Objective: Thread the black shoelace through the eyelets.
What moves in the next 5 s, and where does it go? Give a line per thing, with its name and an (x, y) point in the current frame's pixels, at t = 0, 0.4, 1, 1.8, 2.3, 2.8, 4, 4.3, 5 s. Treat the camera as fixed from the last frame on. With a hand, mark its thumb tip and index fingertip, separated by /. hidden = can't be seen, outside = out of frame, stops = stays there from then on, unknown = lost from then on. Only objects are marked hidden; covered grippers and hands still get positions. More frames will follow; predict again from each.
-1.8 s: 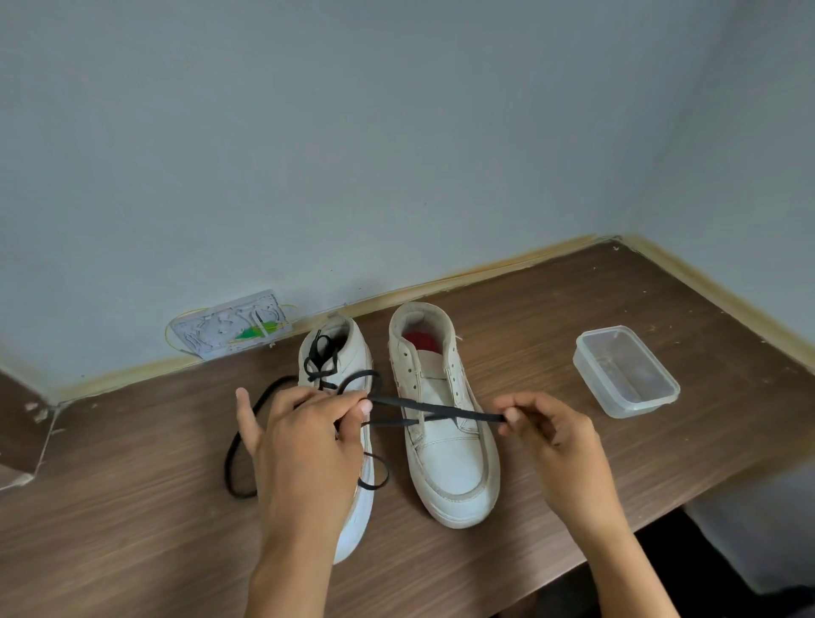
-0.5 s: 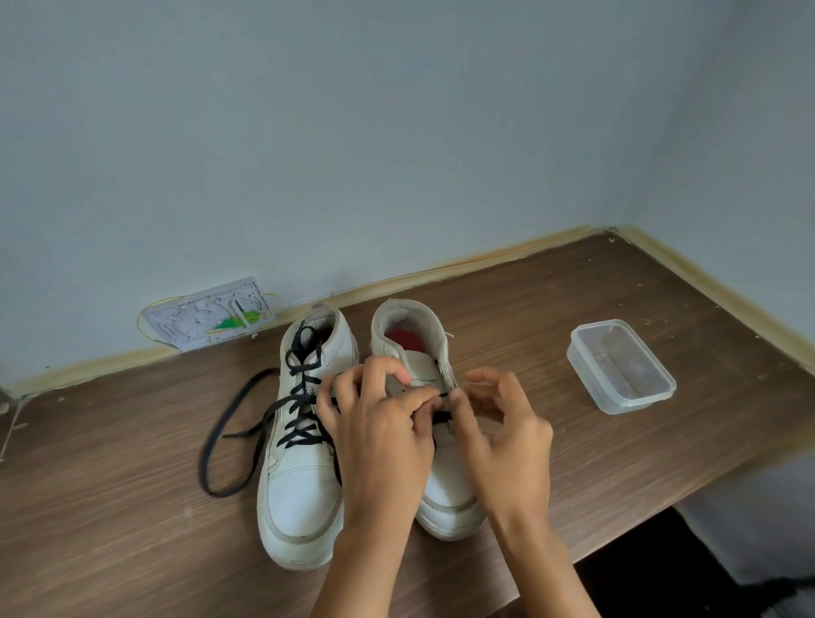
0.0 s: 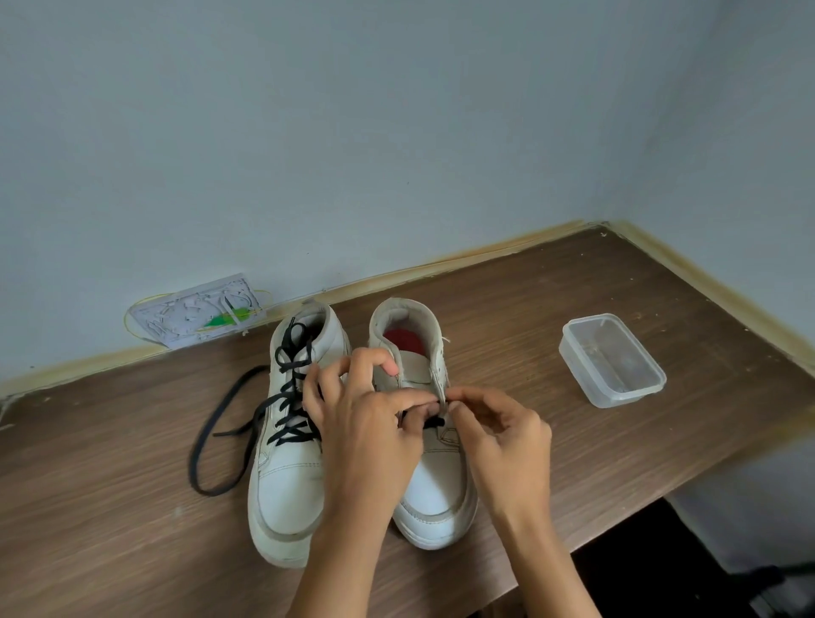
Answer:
white sneaker with red insole: (424, 420) (425, 426) (440, 430) (440, 430) (449, 428) (458, 424) (446, 434) stops
black shoelace: (433, 419) (426, 423) (419, 423) (446, 405) (444, 411) (454, 406) (444, 417) (440, 423) (441, 424)
left hand: (434, 410)/(436, 399) (427, 399)/(432, 390) (380, 398)/(395, 388) (364, 400)/(381, 406) (400, 410)/(438, 365) (422, 385)/(431, 361) (410, 375)/(400, 346) stops
right hand: (453, 404)/(443, 392) (447, 402)/(439, 407) (435, 407)/(438, 400) (596, 402)/(591, 404) (480, 399)/(475, 398) (500, 392)/(498, 376) (555, 392)/(556, 393) (490, 403)/(501, 375) (467, 405)/(466, 395)

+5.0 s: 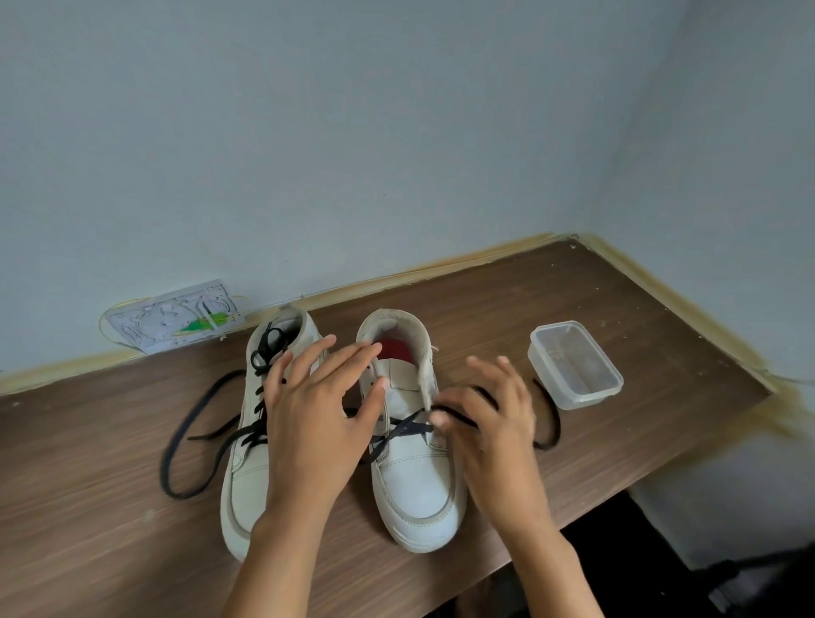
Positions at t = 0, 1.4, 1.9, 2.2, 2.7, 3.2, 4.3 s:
black shoelace: (410, 424) (414, 422) (443, 406) (407, 414) (417, 415) (438, 443) (429, 398)
left hand: (382, 377)/(376, 348) (383, 410)/(384, 453) (419, 410)/(418, 408) (318, 379)/(324, 376) (403, 404)/(408, 383) (432, 414)/(439, 381) (431, 393)/(438, 370)
right hand: (435, 406)/(435, 397) (482, 388)/(481, 388) (388, 470)/(372, 415) (453, 434)/(436, 434) (438, 420)/(431, 427) (434, 412)/(421, 423) (444, 387)/(438, 373)

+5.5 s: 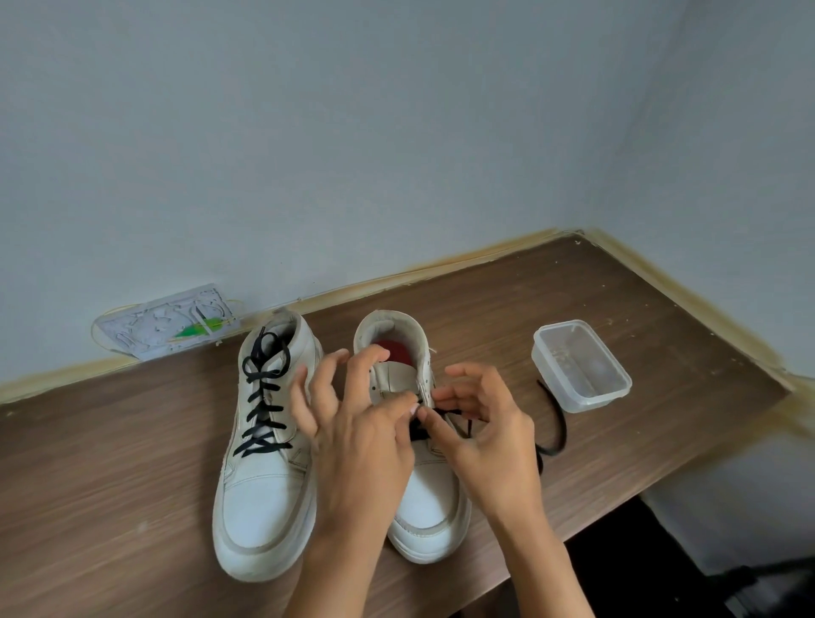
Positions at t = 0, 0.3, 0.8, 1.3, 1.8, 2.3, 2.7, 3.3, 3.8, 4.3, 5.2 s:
white sneaker with red insole: (416, 437) (426, 436) (440, 431) (445, 426) (446, 407) (454, 408) (446, 404) (436, 401) stops
black shoelace: (420, 426) (423, 426) (428, 422) (436, 409) (437, 396) (437, 396) (431, 399) (428, 399) (436, 393) (436, 398) (466, 396)
left hand: (409, 423)/(419, 414) (412, 422)/(425, 407) (421, 460)/(341, 356) (452, 455)/(406, 405) (418, 446)/(378, 392) (432, 450)/(390, 408) (431, 463)/(382, 423) (440, 455)/(377, 416) (442, 451)/(379, 411) (444, 448)/(380, 409) (443, 444)/(379, 406)
right hand: (416, 412)/(445, 373) (437, 400)/(432, 386) (479, 382)/(475, 384) (494, 385)/(487, 389) (546, 377)/(535, 377) (481, 397)/(502, 400) (476, 403)/(467, 391) (456, 401)/(462, 386) (575, 388)/(589, 387) (537, 400)/(527, 385) (590, 387)/(602, 389)

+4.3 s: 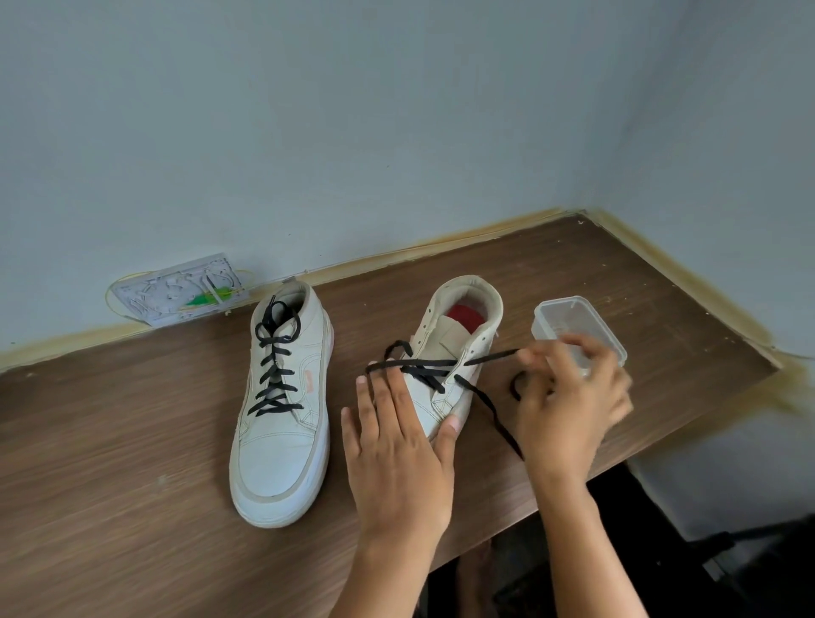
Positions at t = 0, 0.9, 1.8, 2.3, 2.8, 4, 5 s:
white sneaker with red insole: (441, 364) (444, 362) (415, 372) (408, 397) (395, 397) stops
black shoelace: (439, 367) (468, 366) (452, 381) (448, 382) (484, 388) (432, 368) (405, 385)
left hand: (447, 412)/(386, 376) (445, 408)/(384, 373) (443, 408)/(362, 358) (415, 379)/(370, 337) (461, 382)/(482, 411) (342, 373)/(365, 365) (376, 380)/(397, 352)
right hand: (536, 370)/(527, 355) (587, 359)/(598, 361) (520, 401)/(523, 401) (464, 416)/(471, 414) (553, 353)/(558, 339) (492, 361)/(504, 334) (416, 368)/(409, 361)

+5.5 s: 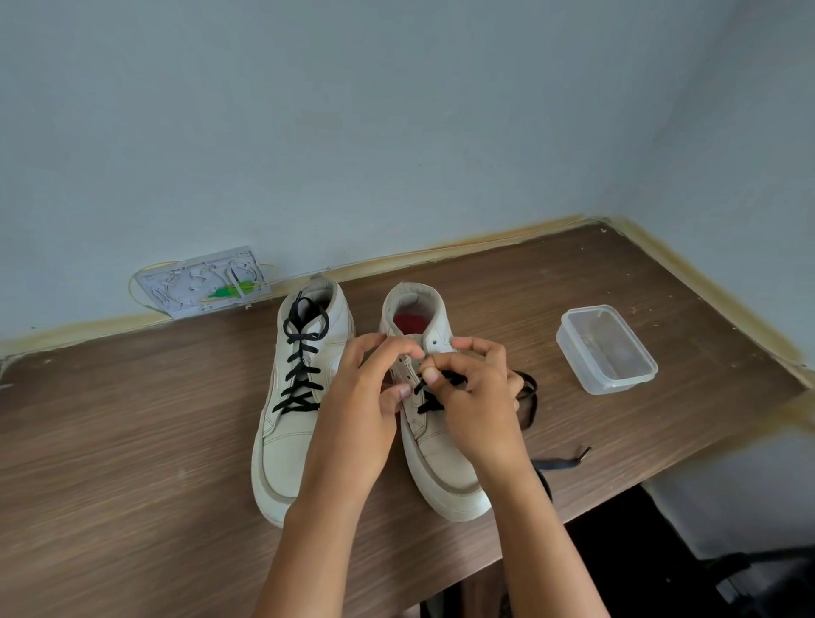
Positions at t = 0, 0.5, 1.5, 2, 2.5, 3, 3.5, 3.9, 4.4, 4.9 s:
white sneaker with red insole: (430, 400) (434, 399) (427, 382) (423, 379) stops
black shoelace: (430, 392) (432, 393) (439, 377) (432, 376) (435, 370) (434, 371) stops
left hand: (400, 383)/(426, 349) (406, 383)/(407, 366) (277, 323)/(288, 322) (349, 345)/(352, 346) (410, 376)/(405, 363) (311, 335)/(309, 324) (333, 330)/(342, 329) (402, 366)/(403, 366) (315, 331)/(312, 319) (309, 327)/(318, 326)
right hand: (424, 365)/(417, 367) (416, 366)/(411, 366) (404, 429)/(472, 389) (404, 426)/(469, 387) (403, 426)/(468, 387) (403, 426)/(469, 384) (407, 422)/(470, 392) (406, 422)/(467, 394) (407, 421)/(467, 391) (403, 422)/(464, 377)

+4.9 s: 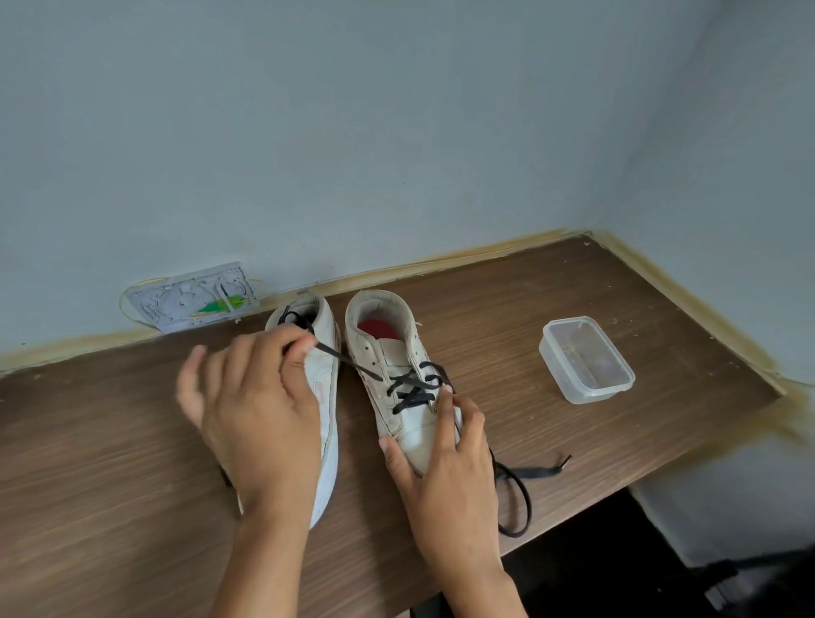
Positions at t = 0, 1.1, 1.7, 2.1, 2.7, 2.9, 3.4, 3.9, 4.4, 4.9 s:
white sneaker with red insole: (402, 387) (414, 399) (414, 399) (414, 399) (414, 399) (414, 399) (403, 401) (391, 400) (389, 399) (404, 393)
black shoelace: (410, 386) (408, 383) (430, 383) (438, 378) (433, 386) (418, 390) (409, 390) (402, 392) (405, 382) (410, 383)
left hand: (292, 342)/(302, 341) (330, 365)/(335, 360) (423, 401)/(395, 340) (422, 408)/(404, 340) (411, 376)/(408, 331) (366, 391)/(387, 326) (376, 374)/(382, 327) (379, 379)/(383, 329) (378, 373)/(374, 330) (350, 367)/(360, 354)
right hand: (386, 433)/(447, 388) (448, 395)/(450, 395) (544, 461)/(547, 448) (559, 366)/(557, 353) (465, 366)/(464, 352) (437, 375)/(436, 358) (422, 371)/(416, 354) (413, 378)/(399, 360) (401, 365)/(401, 342) (387, 437)/(449, 403)

